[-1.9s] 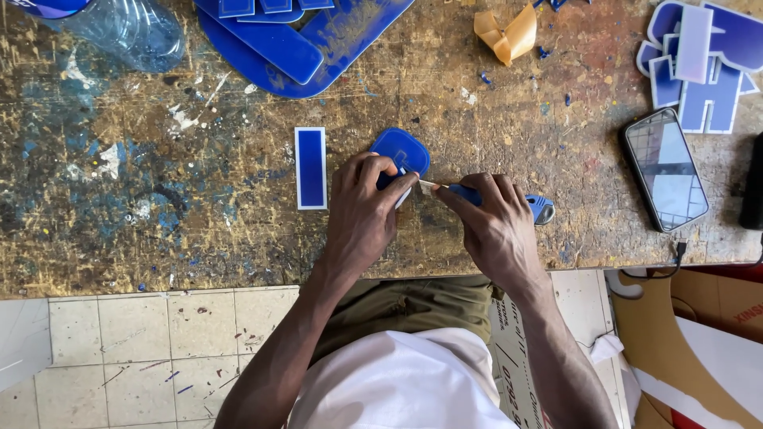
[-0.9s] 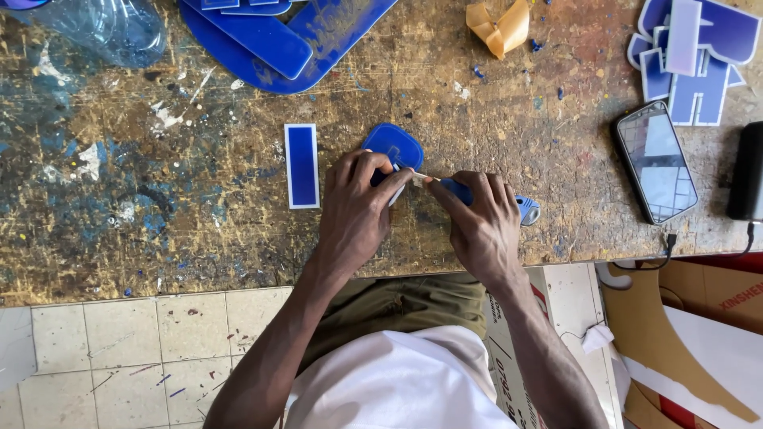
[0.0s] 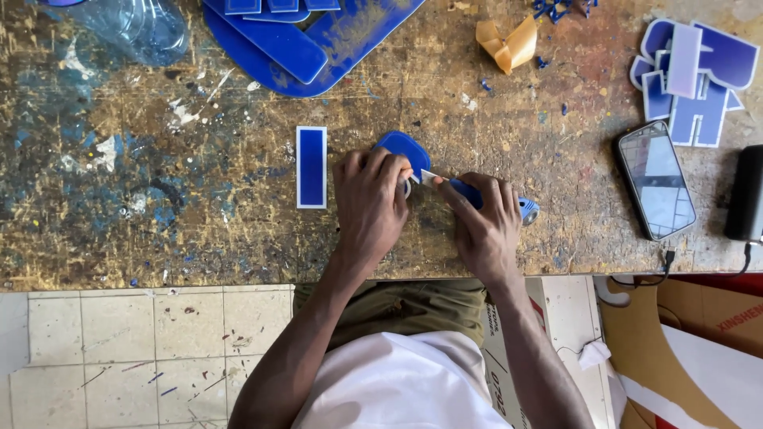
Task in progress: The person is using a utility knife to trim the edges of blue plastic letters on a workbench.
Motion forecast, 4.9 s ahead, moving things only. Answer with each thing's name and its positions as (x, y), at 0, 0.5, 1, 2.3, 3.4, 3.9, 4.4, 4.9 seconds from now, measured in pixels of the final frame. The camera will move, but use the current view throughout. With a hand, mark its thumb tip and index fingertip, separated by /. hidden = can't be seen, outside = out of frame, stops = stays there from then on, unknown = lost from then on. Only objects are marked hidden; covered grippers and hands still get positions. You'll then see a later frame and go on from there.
blue utility knife: (482, 197) (482, 197) (490, 188) (501, 187) (501, 187) (501, 187) (488, 192) (479, 204)
blue plastic letter S: (395, 168) (396, 170) (395, 173) (385, 175) (397, 174) (386, 185) (387, 186) (394, 185)
crumpled blue film strip: hidden (406, 171) (401, 163) (408, 155) (522, 129) (535, 132) stops
left hand: (406, 174)/(408, 177) (391, 173)/(394, 176) (386, 165)/(402, 159) (382, 175)/(388, 159) (400, 183)/(401, 169) (393, 188)/(389, 171) (407, 195)/(406, 167) (411, 194)/(409, 163)
right hand: (460, 203)/(437, 182) (455, 206)/(433, 186) (467, 182)/(452, 161) (406, 153)/(412, 156) (519, 133)/(517, 121) (549, 124)/(559, 138) (463, 194)/(453, 181) (450, 206)/(429, 189)

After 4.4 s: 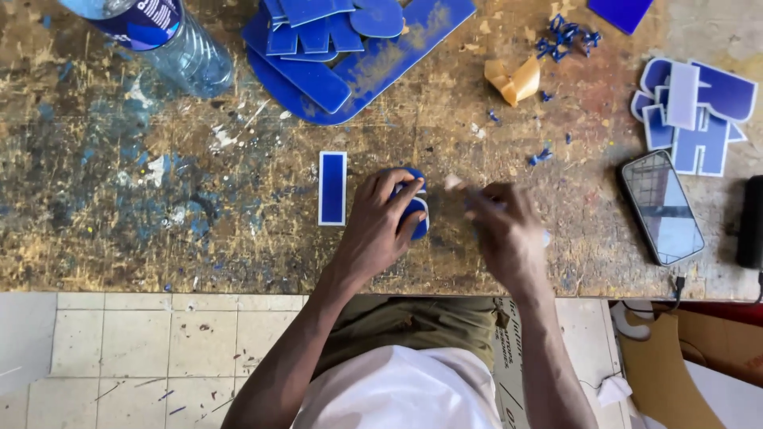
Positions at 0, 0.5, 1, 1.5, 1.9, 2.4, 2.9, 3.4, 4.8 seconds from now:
blue utility knife: (498, 211) (490, 221) (488, 219) (488, 216) (485, 215) (485, 203) (476, 192) (485, 194) (530, 236)
small blue film scrap: hidden hidden hidden hidden hidden hidden hidden (429, 172) (501, 173)
left hand: (422, 211)/(421, 186) (426, 210)/(425, 182) (426, 212)/(426, 186) (426, 214)/(426, 190) (425, 211)/(430, 192) (423, 213)/(429, 179) (421, 218)/(417, 175) (413, 225)/(412, 168) (442, 199)/(467, 184)
right hand: (475, 212)/(466, 200) (463, 223)/(443, 206) (461, 225)/(444, 211) (463, 223)/(443, 207) (464, 220)/(443, 204) (460, 209)/(443, 192) (450, 201)/(431, 188) (468, 206)/(451, 188) (505, 233)/(489, 212)

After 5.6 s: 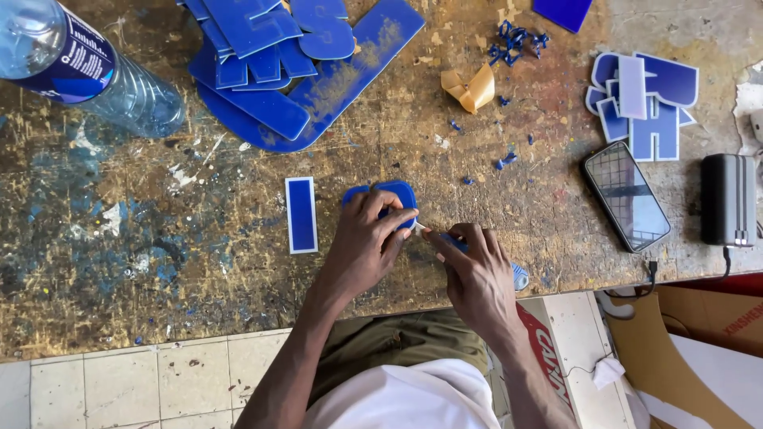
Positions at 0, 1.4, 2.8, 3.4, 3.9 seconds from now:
blue utility knife: (475, 254) (477, 243) (480, 242) (479, 240) (479, 229)
right hand: (446, 257)/(424, 236) (453, 249)/(430, 231) (453, 247)/(433, 233) (452, 244)/(431, 228) (461, 239)/(431, 212)

